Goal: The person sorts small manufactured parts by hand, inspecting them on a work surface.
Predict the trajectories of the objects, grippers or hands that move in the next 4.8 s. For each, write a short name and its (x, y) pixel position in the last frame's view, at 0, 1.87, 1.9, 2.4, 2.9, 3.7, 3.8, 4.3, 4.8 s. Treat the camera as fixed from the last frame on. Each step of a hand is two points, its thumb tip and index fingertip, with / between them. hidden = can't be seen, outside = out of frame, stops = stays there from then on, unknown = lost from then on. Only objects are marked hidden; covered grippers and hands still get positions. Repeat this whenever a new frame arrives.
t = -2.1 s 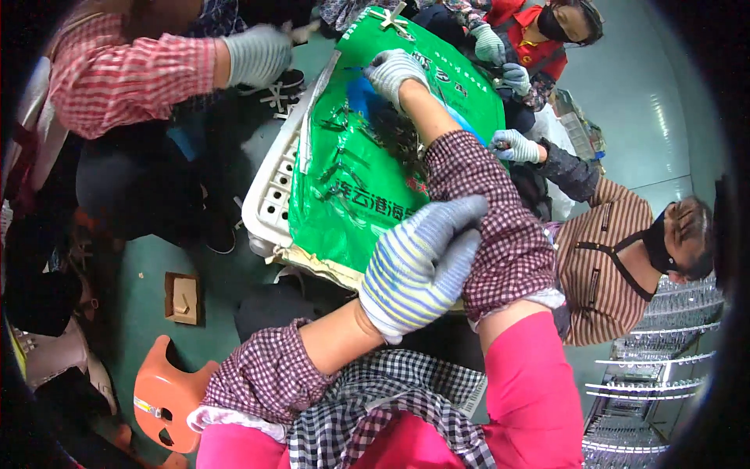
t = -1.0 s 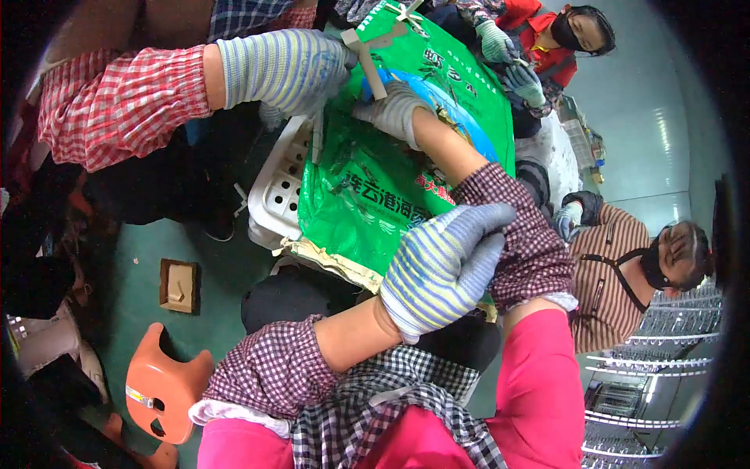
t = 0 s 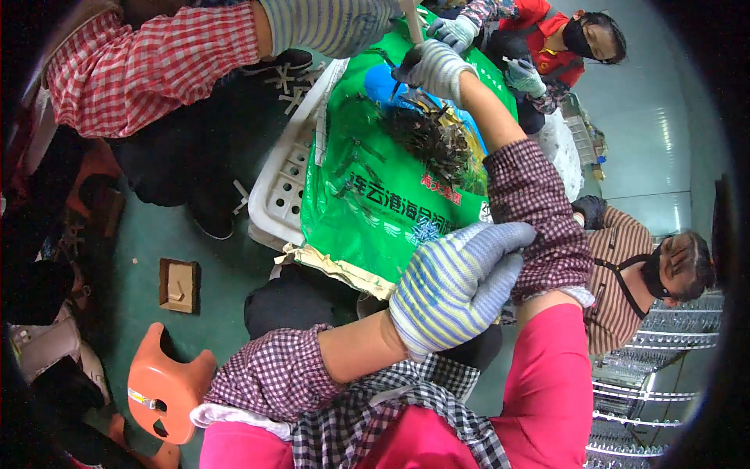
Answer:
dark metal clip: hidden hidden hidden hidden hidden (343, 195) (340, 192) (346, 191) (348, 147)
left hand: (511, 261)/(523, 232) (515, 254)/(522, 230) (515, 255)/(522, 231) (511, 241)/(516, 219) (515, 245)/(521, 221) stops
right hand: (391, 78)/(410, 74) (358, 147)/(360, 135) (359, 146)/(361, 134) (361, 93)/(368, 86) (354, 162)/(348, 150) (345, 182)/(344, 172) (345, 186)/(343, 178) (353, 177)/(349, 168) (392, 115)/(394, 106)

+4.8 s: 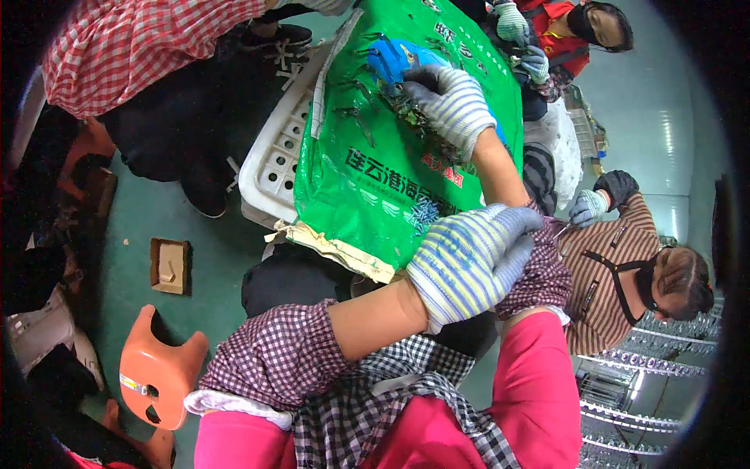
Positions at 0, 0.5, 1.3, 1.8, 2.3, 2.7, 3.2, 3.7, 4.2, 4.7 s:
flat dark metal strip: hidden hidden (490, 215) (467, 186) (401, 175) (409, 175) (419, 176) (453, 206) (450, 194) (447, 201)
left hand: (527, 244)/(533, 220) (515, 234)/(518, 214) (502, 224)/(491, 207) (466, 174)/(466, 169) (404, 180)/(410, 163) (396, 188)/(410, 182) (431, 166)/(431, 144) (452, 188)/(447, 175) (462, 203)/(458, 186) (458, 209)/(459, 192)
right hand: (406, 90)/(408, 81) (416, 118)/(425, 112) (496, 227)/(503, 209) (487, 223)/(487, 211) (443, 224)/(445, 214) (401, 229)/(403, 224) (409, 233)/(406, 224) (474, 203)/(469, 193) (465, 198)/(464, 184) (460, 206)/(460, 192)

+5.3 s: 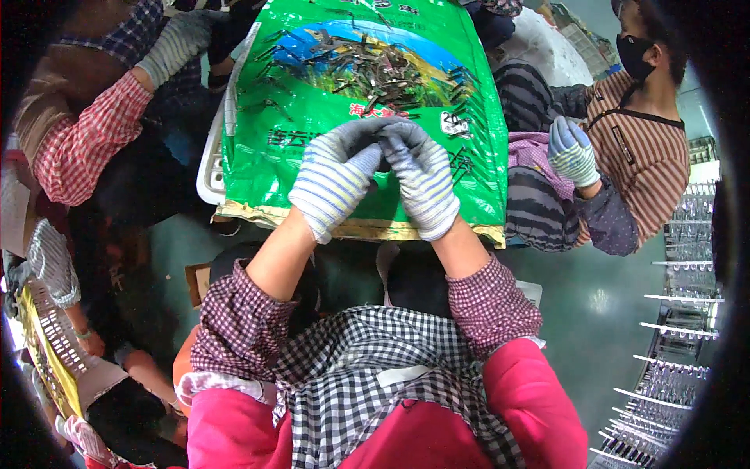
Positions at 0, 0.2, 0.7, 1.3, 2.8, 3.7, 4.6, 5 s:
flat dark metal strip: (382, 143) (386, 133) (380, 145) (388, 145) (293, 21) outside hidden hidden
left hand: (384, 145)/(388, 123) (390, 151)/(394, 122) (384, 162)/(390, 122) (387, 162)/(392, 124) (336, 150)/(333, 99) (343, 140)/(350, 108) (372, 129)/(380, 107) (380, 119)/(387, 105)
right hand: (383, 140)/(380, 130) (384, 145)/(387, 136) (386, 146)/(392, 136) (390, 147)/(391, 144) (299, 21)/(315, 18) (315, 6)/(330, 3) (360, 17)/(370, 27) (385, 4)/(391, 4)

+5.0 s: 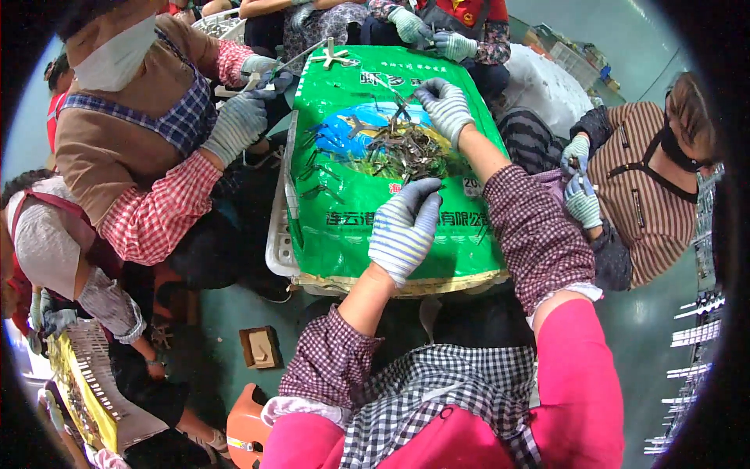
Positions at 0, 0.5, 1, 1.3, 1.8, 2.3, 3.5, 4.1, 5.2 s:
flat dark metal strip: (409, 100) (438, 138) (378, 185) (381, 188) (409, 196) (445, 217) (434, 223) (431, 230) (438, 233)
left hand: (437, 198)/(439, 185) (433, 205)/(399, 166) (360, 179)/(361, 169) (375, 178)/(377, 171) (402, 191)/(401, 182) (433, 206)/(434, 196) (426, 211)/(429, 200) (428, 221)/(429, 200) (438, 237)/(442, 214)
right hand: (414, 91)/(418, 89) (446, 126)/(439, 129) (456, 186)/(448, 183) (404, 225)/(402, 215) (424, 223)/(422, 215) (441, 198)/(436, 191) (441, 221)/(435, 213) (431, 220)/(432, 211) (438, 227)/(437, 217)

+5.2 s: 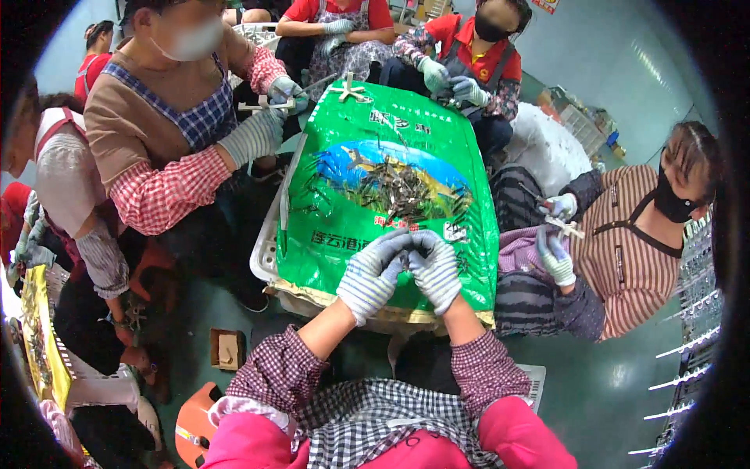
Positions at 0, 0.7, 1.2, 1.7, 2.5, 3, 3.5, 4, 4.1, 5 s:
flat dark metal strip: (404, 257) (358, 155) hidden hidden hidden hidden hidden hidden hidden hidden
left hand: (402, 258)/(410, 238) (396, 260)/(391, 226) (399, 258)/(401, 234) (410, 264)/(415, 243) (281, 266)/(293, 250) (218, 356)/(219, 352) (71, 360)/(63, 344) (296, 291)/(298, 270) (324, 250)/(322, 230) (342, 215)/(334, 200)
right hand: (407, 253)/(407, 243) (364, 154)/(371, 153) (344, 143)/(355, 140) (375, 164)/(384, 155) (418, 255)/(416, 241) (395, 320)/(394, 309) (426, 347)/(427, 336) (430, 375)/(431, 362) (432, 361)/(433, 350) (389, 167)/(392, 159)

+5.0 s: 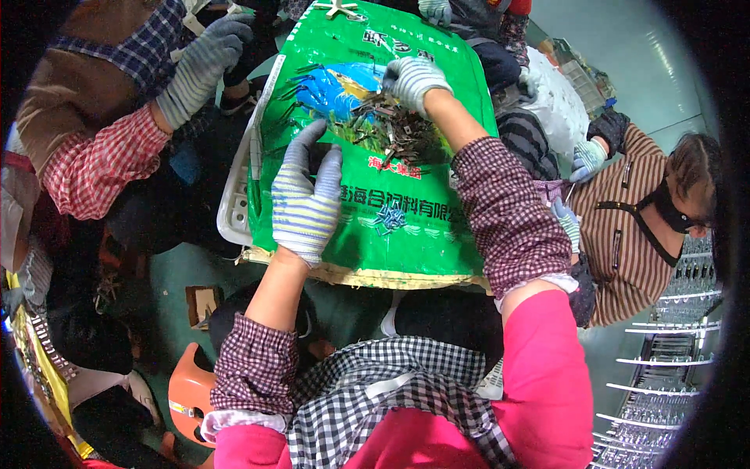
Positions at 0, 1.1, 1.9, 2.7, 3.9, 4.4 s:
flat dark metal strip: hidden (375, 146) (382, 200) (394, 218) (401, 214) (422, 165)
left hand: (338, 150)/(325, 128) (369, 143)/(370, 134) (376, 182)/(381, 174) (389, 198)/(394, 189) (402, 216)/(409, 198) (401, 208)/(394, 175)
right hand: (388, 84)/(392, 75) (438, 183)/(437, 169) (402, 213)/(406, 207) (399, 209)/(397, 202) (402, 208)/(401, 200) (419, 155)/(416, 150)

